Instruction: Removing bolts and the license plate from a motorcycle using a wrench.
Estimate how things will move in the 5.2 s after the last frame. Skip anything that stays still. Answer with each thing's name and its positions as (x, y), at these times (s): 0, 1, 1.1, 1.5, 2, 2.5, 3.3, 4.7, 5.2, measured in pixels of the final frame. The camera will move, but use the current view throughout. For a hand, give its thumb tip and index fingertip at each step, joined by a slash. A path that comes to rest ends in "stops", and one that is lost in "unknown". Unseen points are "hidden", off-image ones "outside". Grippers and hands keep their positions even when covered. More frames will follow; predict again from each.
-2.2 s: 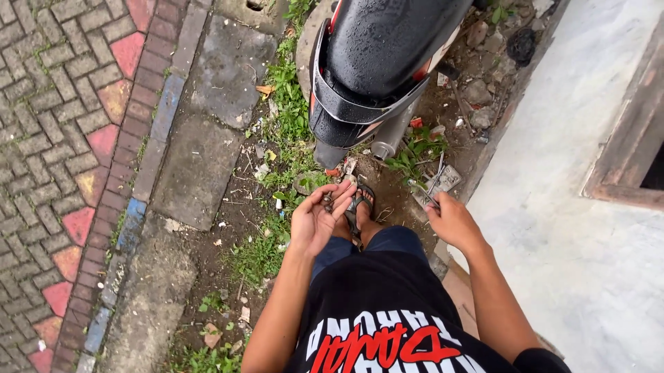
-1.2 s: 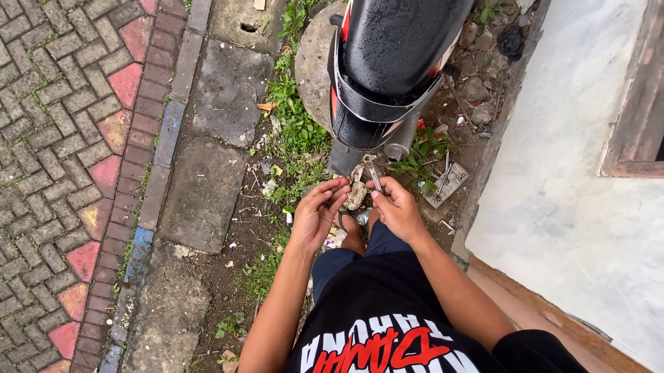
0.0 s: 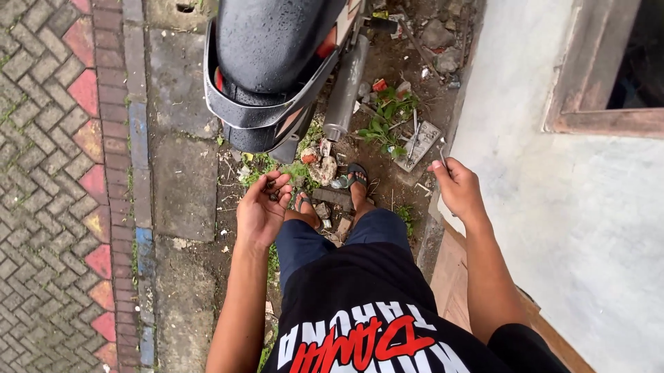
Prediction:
small combination wrench: (444, 159) (375, 223) (385, 235) (366, 236) (242, 223) (225, 219) (331, 182) (336, 168) (335, 169)
small bolts and nuts: (272, 191) (208, 214) (209, 215) (221, 220) hidden hidden hidden hidden hidden
left hand: (264, 177)/(278, 172) (208, 208)/(217, 201) (210, 209)/(218, 203) (227, 211)/(234, 204) (245, 218)/(256, 223) (225, 218)/(242, 223) (335, 192)/(334, 206) (339, 171)/(338, 179) (337, 169)/(337, 177)
right hand: (437, 166)/(431, 170) (365, 227)/(360, 227) (374, 238)/(369, 237) (360, 236)/(360, 230) (247, 232)/(247, 212) (241, 231)/(236, 226) (357, 213)/(358, 211) (406, 158)/(411, 160) (415, 166)/(417, 161)

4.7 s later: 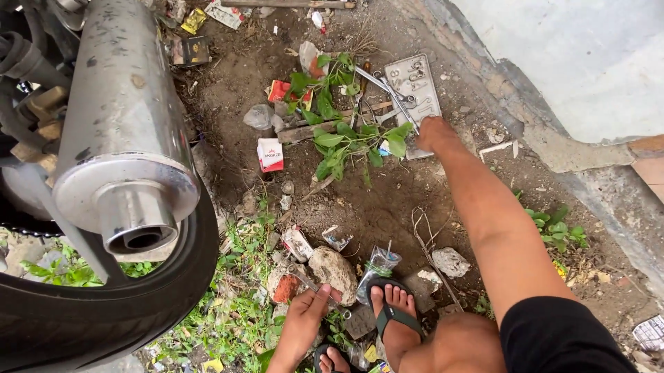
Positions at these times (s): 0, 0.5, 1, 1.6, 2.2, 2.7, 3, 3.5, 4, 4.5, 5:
small combination wrench: (314, 286) (315, 289) (310, 297) (305, 297) (304, 300) (313, 293) (341, 264) (363, 242) (371, 232) (370, 232) (355, 233)
offset ring wrench: (399, 104) (411, 94) (416, 83) (396, 86) (395, 99) (390, 99) (404, 90) stops
left hand: (325, 288)/(340, 302) (318, 287)/(335, 300) (314, 289)/(331, 302) (311, 292)/(327, 304) (311, 295)/(327, 304) (312, 285)/(329, 291) (342, 257)/(362, 263) (357, 233)/(374, 235) (353, 225)/(379, 222) (352, 224)/(379, 225) (338, 225)/(364, 228)
right hand: (415, 143)/(425, 139) (446, 136)/(439, 128) (435, 102)/(428, 109) (410, 96)/(410, 116) (399, 122)/(408, 126) (404, 134)/(401, 120) (430, 130)/(429, 111) (427, 115)/(430, 102) (443, 112)/(442, 106) (441, 95)/(436, 105) (359, 111)/(358, 104)

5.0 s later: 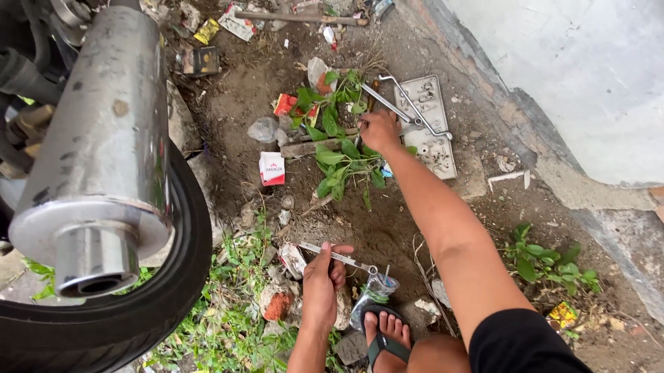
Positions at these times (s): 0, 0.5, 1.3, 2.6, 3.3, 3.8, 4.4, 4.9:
white license plate: (426, 128) (426, 128) (426, 128) (471, 117) (466, 148) (390, 180) (360, 175) (370, 195)
small combination wrench: (338, 257) (326, 249) (366, 267) (372, 224) (379, 175) stops
offset ring wrench: (414, 106) (414, 106) (416, 109) (561, 127) (562, 150) (571, 165) (538, 158) (494, 184)
left hand: (326, 245)/(353, 250) (308, 244)/(331, 246) (352, 251)/(376, 259) (370, 207)/(388, 218) (342, 224)/(347, 249) (325, 259)/(339, 241) (325, 235)/(315, 269) (335, 241)/(344, 253)
right hand: (360, 124)/(360, 118) (356, 121)/(377, 102) (451, 146)/(456, 160) (536, 137)/(539, 149) (541, 162)/(550, 183) (540, 193)/(549, 211) (499, 165)/(507, 172) (463, 181)/(463, 185)

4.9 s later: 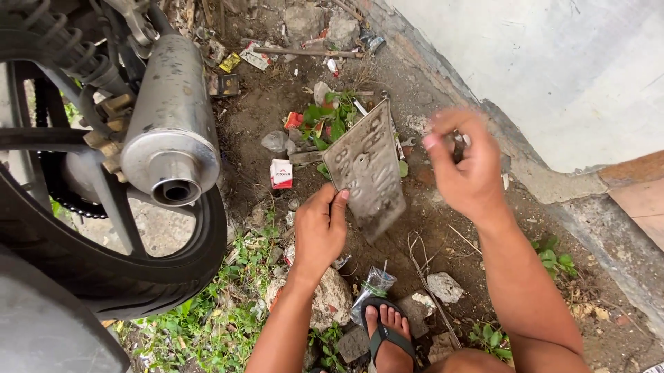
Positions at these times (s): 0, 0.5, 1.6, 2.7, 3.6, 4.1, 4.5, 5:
white license plate: (367, 169) (363, 183) (370, 215) (326, 171) (239, 365) outside outside outside
offset ring wrench: (459, 145) (499, 162) (396, 150) (422, 176) (433, 130) outside outside (100, 181)
left hand: (340, 196)/(347, 208) (335, 201)/(342, 217) (328, 197)/(338, 194) (302, 195)/(315, 202) (189, 372)/outside outside outside outside
right hand: (433, 135)/(432, 137) (473, 169)/(464, 160) (423, 154)/(409, 156) (414, 192)/(405, 192) (384, 141)/(378, 180) outside outside (71, 217)/(105, 234)

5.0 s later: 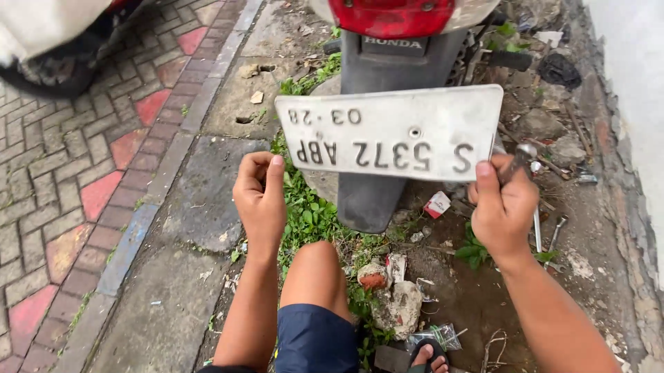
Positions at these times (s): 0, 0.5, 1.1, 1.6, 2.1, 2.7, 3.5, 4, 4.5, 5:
white license plate: (390, 133) (406, 163) (452, 267) (385, 167) (368, 119) (370, 121) (387, 123) (408, 127) (387, 131) (393, 129)
offset ring wrench: (515, 166) (551, 166) (463, 282) (546, 181) (492, 144) (469, 147) (487, 132) (517, 135) (468, 162) (467, 153)
left hand: (276, 160)/(281, 165) (284, 161)/(278, 145) (442, 272)/(429, 257) (284, 153)/(284, 155) (268, 120)/(271, 123) (277, 103)/(281, 105) (307, 114)/(289, 140) (322, 118)/(295, 148) (304, 106)/(289, 133) (320, 120)/(287, 138)
right hand: (485, 168)/(475, 181) (512, 170)/(503, 182) (475, 262)/(470, 264) (502, 185)/(508, 162) (467, 151)/(466, 144) (452, 156)/(454, 161) (459, 153)/(486, 141) (472, 153)/(508, 154) (458, 159)/(484, 153) (455, 161)/(482, 147)

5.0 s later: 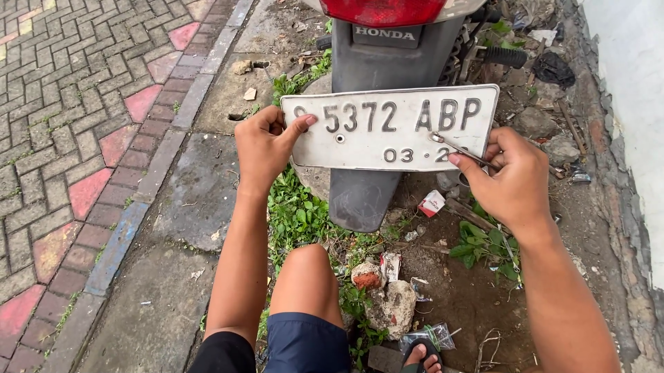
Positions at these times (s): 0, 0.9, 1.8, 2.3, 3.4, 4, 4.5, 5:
white license plate: (388, 128) (385, 126) (386, 124) (384, 127) (562, 223) (546, 221) stops
offset ring wrench: (464, 153) (464, 152) (462, 153) (462, 161) (558, 239) (635, 205) (547, 266) (549, 260)
small bolts and nuts: hidden hidden (373, 158) (366, 166) (455, 267) (455, 226) (485, 227) (516, 238)
left hand: (313, 118)/(278, 137) (330, 144)/(347, 129) (362, 153)/(386, 143) (360, 161)/(383, 145) (451, 259)/(468, 269) (444, 223)/(455, 219) (477, 223)/(483, 214) (518, 238)/(522, 237)
right hand: (452, 161)/(479, 148) (453, 158)/(476, 150) (450, 158)/(476, 150) (448, 161)/(472, 158) (546, 246)/(559, 238) (588, 191)/(598, 208) (507, 240)/(512, 225) (526, 245)/(528, 235)

